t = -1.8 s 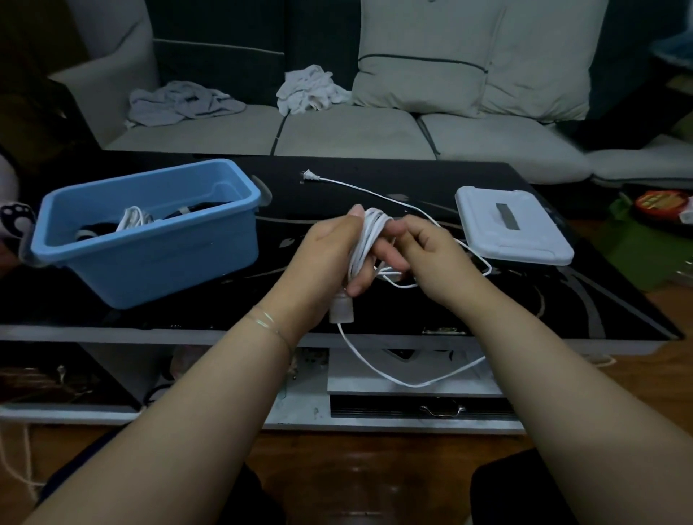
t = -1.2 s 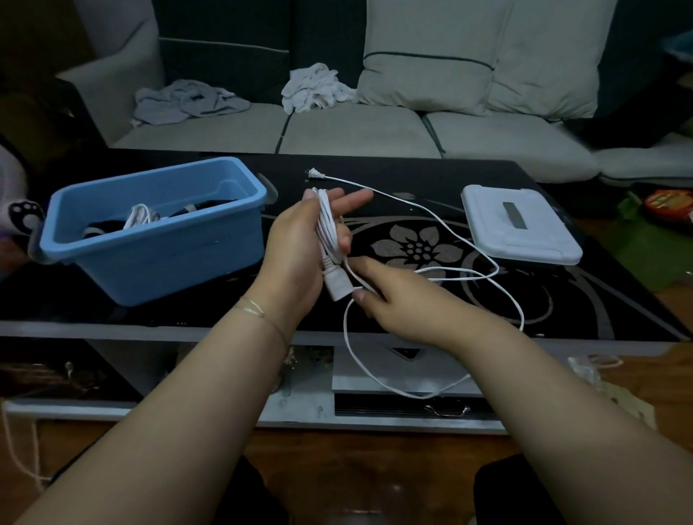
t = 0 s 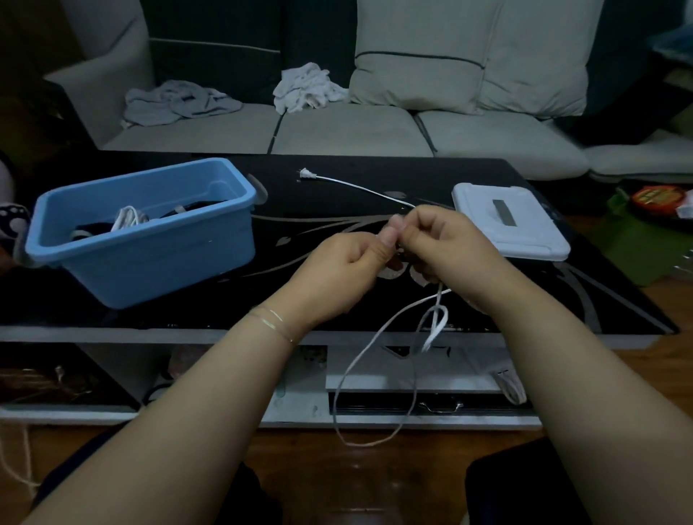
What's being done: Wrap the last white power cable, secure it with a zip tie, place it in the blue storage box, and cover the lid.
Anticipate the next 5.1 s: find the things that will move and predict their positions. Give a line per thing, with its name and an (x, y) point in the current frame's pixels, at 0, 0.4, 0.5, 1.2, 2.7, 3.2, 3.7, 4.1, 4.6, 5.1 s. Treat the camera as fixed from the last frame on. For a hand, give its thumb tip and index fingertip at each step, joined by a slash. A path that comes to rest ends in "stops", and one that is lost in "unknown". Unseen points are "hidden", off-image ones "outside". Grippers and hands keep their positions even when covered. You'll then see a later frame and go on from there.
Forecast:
white power cable: (398, 258) (383, 249) (375, 249) (331, 237) (375, 258) (364, 249) (333, 240) (322, 244) (347, 229) (350, 268)
left hand: (391, 219)/(391, 273) (378, 219)/(408, 251) (373, 215)/(409, 245) (320, 196)/(346, 201) (389, 270)/(394, 279) (365, 228)/(387, 258) (335, 204)/(366, 219) (317, 199)/(337, 205) (370, 237)/(349, 248) (384, 296)/(356, 289)
right hand: (386, 217)/(403, 244) (398, 205)/(400, 236) (397, 205)/(394, 237) (343, 297)/(327, 274) (376, 238)/(383, 240) (393, 210)/(391, 234) (350, 249)/(338, 249) (326, 286)/(320, 294) (334, 302)/(333, 316) (347, 272)/(368, 271)

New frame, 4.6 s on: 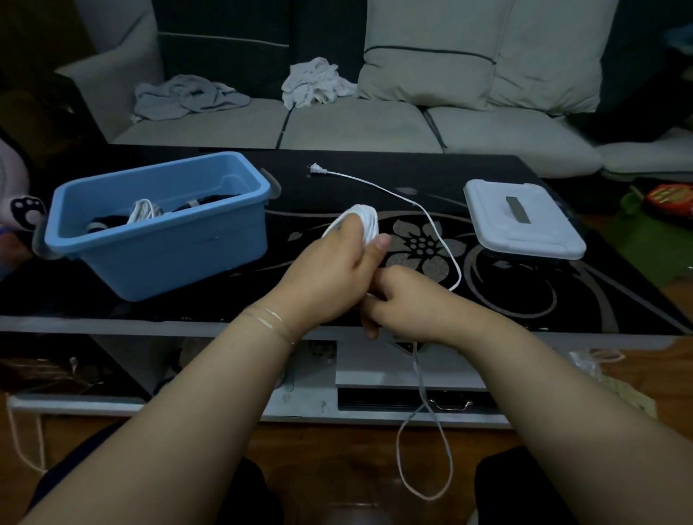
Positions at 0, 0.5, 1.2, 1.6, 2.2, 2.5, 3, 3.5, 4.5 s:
white power cable: (364, 224) (366, 263) (366, 247) (351, 241) (349, 215) (352, 211) (370, 251) (355, 284) (390, 254)
left hand: (388, 233)/(365, 243) (400, 292)/(372, 285) (364, 212)/(396, 247) (363, 208)/(384, 216) (366, 212)/(365, 202) (372, 208)/(370, 213) (410, 235)/(403, 280) (392, 223)/(388, 279) (411, 262)/(419, 265)
right hand: (350, 297)/(350, 311) (364, 267)/(384, 267) (390, 227)/(395, 255) (366, 257)/(358, 254) (353, 290)/(368, 298) (353, 300)/(361, 306) (369, 277)/(405, 284) (376, 259)/(385, 263) (413, 228)/(421, 242)

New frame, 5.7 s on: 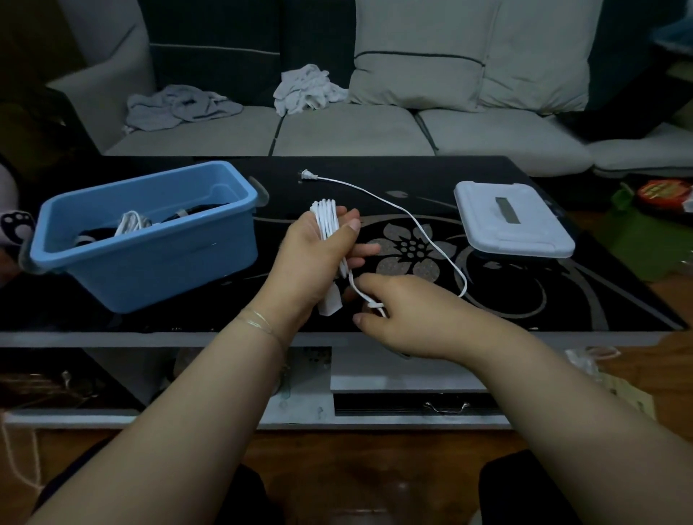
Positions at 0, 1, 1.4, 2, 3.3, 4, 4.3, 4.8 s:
white power cable: (328, 223) (362, 267) (369, 263) (350, 249) (320, 239) (324, 216) (335, 215) (361, 257)
left hand: (354, 221)/(346, 210) (400, 297)/(369, 277) (384, 285)/(389, 276) (368, 225)/(395, 229) (345, 211)/(347, 198) (345, 223)/(339, 202) (357, 206)/(358, 224) (396, 284)/(387, 269)
right hand: (351, 313)/(347, 304) (404, 235)/(400, 221) (403, 221)/(416, 219) (373, 248)/(375, 262) (345, 267)/(334, 275) (344, 278)/(343, 283) (339, 282)/(353, 297) (368, 243)/(388, 252)

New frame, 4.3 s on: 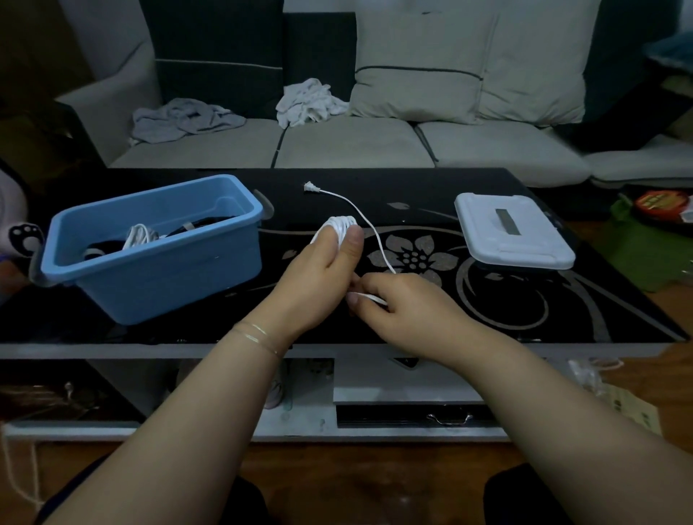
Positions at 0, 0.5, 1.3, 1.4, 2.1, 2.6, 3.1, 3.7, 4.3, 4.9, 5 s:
white power cable: (340, 229) (365, 270) (373, 261) (373, 261) (364, 267) (313, 246) (328, 244) (361, 268) (319, 244) (317, 228) (326, 231)
left hand: (362, 221)/(362, 237) (400, 297)/(391, 282) (397, 258)/(396, 275) (400, 261)/(395, 279) (391, 254)/(414, 254) (330, 231)/(329, 208) (358, 246)/(339, 265) (393, 284)/(404, 280) (330, 211)/(348, 200) (344, 226)/(345, 219) (351, 230)/(352, 236)
right hand: (344, 294)/(358, 310) (373, 256)/(392, 265) (385, 221)/(387, 246) (387, 223)/(387, 244) (386, 244)/(375, 254) (343, 294)/(343, 291) (346, 294)/(357, 299) (387, 244)/(397, 249) (353, 273)/(349, 266) (331, 301)/(323, 285) (333, 299)/(321, 273)

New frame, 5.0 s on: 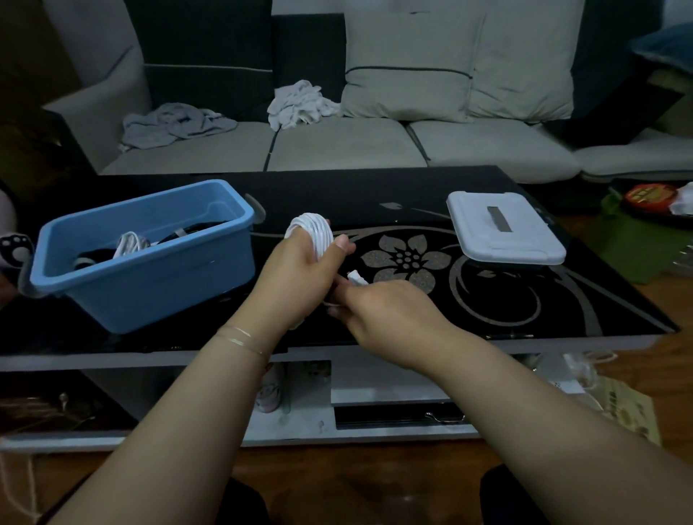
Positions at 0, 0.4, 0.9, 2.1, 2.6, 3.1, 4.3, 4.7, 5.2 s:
white power cable: (316, 234) (293, 232) (270, 253) (347, 259) (315, 252) (315, 237) (379, 305) (407, 302) (408, 297)
left hand: (341, 233)/(343, 238) (316, 217)/(321, 206) (278, 212)/(286, 215) (378, 262)/(368, 288) (331, 225)/(347, 223) (337, 244)/(339, 220) (390, 233)/(414, 291) (414, 255)/(428, 291) (405, 248)/(436, 277)
right hand: (326, 301)/(313, 276) (331, 294)/(343, 298) (388, 254)/(391, 270) (375, 244)/(386, 244) (341, 279)/(337, 292) (338, 325)/(330, 306) (371, 252)/(374, 281) (390, 246)/(410, 283) (391, 241)/(408, 279)

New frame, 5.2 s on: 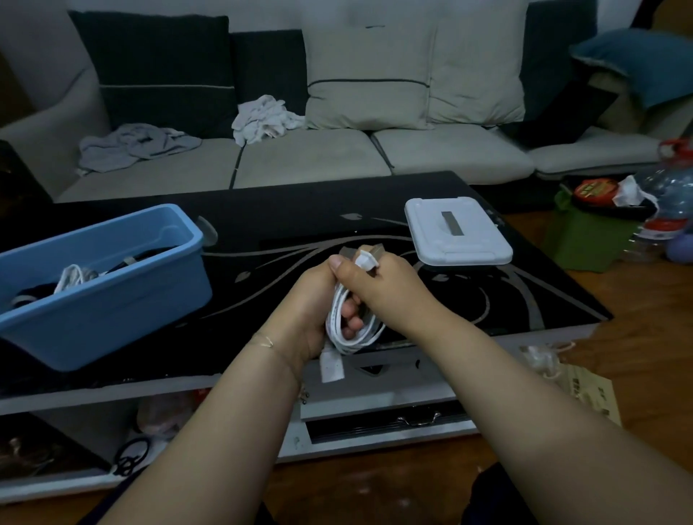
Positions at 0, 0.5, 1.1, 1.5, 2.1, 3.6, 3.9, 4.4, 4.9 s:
white power cable: (351, 311) (360, 303) (387, 285) (383, 285) (359, 287) (326, 281) (325, 283) (318, 277) (323, 267)
black cable tie: hidden hidden hidden hidden (435, 228) (312, 244) (306, 241) (314, 243) hidden
left hand: (349, 262)/(373, 289) (349, 242)/(378, 268) (380, 250)/(386, 261) (367, 247)/(368, 270) (348, 249)/(349, 271) (316, 250)/(335, 259) (311, 244)/(334, 261) (298, 242)/(314, 240) (299, 244)/(319, 262)
right hand: (329, 258)/(351, 293) (338, 248)/(362, 274) (389, 234)/(381, 268) (460, 257)/(482, 247) (440, 230)/(427, 245) (317, 231)/(318, 224) (311, 232)/(320, 235) (328, 213)/(324, 242) (308, 243)/(310, 268)

